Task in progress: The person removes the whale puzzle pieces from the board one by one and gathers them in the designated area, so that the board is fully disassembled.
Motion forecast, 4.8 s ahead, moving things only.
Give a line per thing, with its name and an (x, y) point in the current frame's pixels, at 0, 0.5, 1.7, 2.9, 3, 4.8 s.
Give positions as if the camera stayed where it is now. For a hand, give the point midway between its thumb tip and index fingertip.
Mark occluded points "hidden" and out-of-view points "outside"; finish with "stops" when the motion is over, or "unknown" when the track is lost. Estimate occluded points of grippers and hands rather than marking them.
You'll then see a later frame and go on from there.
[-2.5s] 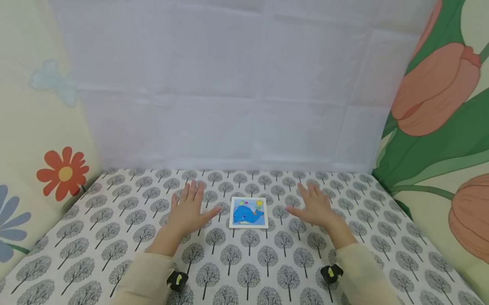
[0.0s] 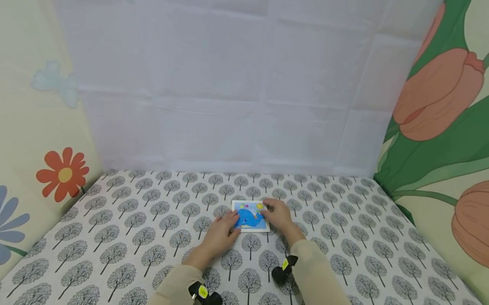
left hand: (225, 220) (227, 221) (227, 222) (240, 217) stops

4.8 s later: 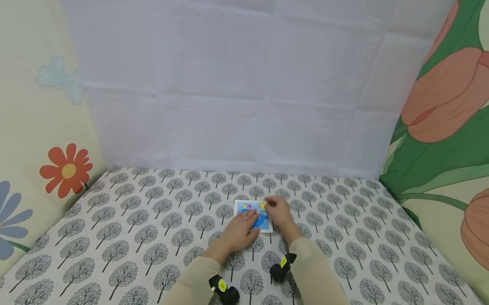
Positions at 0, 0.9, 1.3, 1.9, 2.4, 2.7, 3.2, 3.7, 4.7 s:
puzzle piece with yellow sun: (262, 206) (263, 205) (267, 204) (283, 202) (297, 202) (305, 202) (318, 204) (326, 208) (328, 207)
right hand: (249, 201) (250, 200) (254, 198) (269, 198) (283, 195) (293, 196) (305, 199) (313, 201) (314, 202)

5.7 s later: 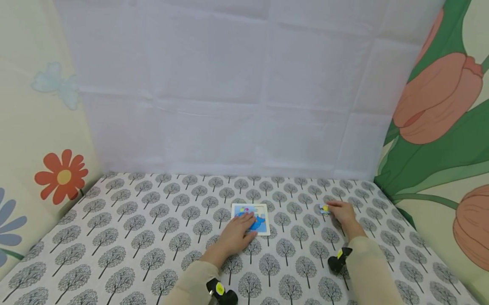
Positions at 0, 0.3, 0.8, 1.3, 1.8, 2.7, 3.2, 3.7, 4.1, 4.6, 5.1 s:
right hand: (312, 203) (312, 203) (312, 201) (299, 196) (282, 197) (257, 200) (247, 204) (244, 206) (242, 207) stops

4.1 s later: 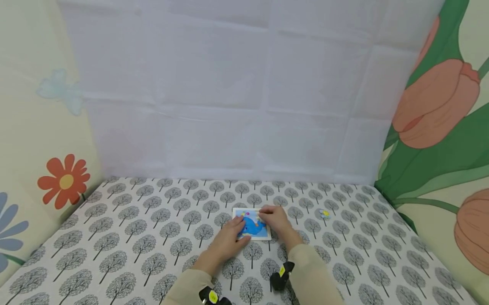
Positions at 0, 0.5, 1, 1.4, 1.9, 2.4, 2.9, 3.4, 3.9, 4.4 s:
puzzle piece with purple spot: (251, 213) (251, 213) (251, 214) (251, 213) (251, 212) (251, 212) (252, 212) (256, 209) (268, 200) (284, 198)
right hand: (243, 211) (242, 213) (242, 213) (242, 212) (242, 212) (241, 210) (242, 209) (247, 205) (258, 197) (275, 194)

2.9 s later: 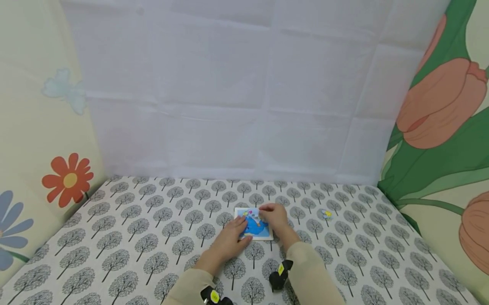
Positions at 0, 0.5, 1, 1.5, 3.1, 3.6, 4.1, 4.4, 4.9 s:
puzzle piece with purple spot: (254, 212) (258, 209) (270, 200) (287, 198) (312, 207) (312, 210) stops
right hand: (244, 208) (249, 204) (260, 197) (277, 194) (302, 204) stops

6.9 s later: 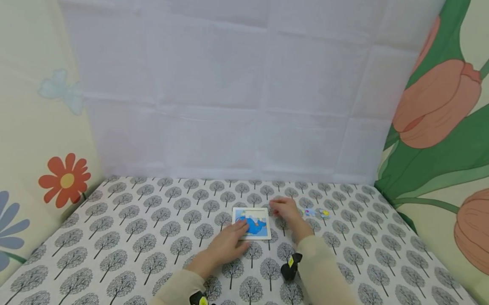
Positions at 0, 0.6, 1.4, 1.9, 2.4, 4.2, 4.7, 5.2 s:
right hand: (254, 201) (237, 204) (232, 207) (231, 209) (231, 209) (228, 207) (229, 206) (232, 204)

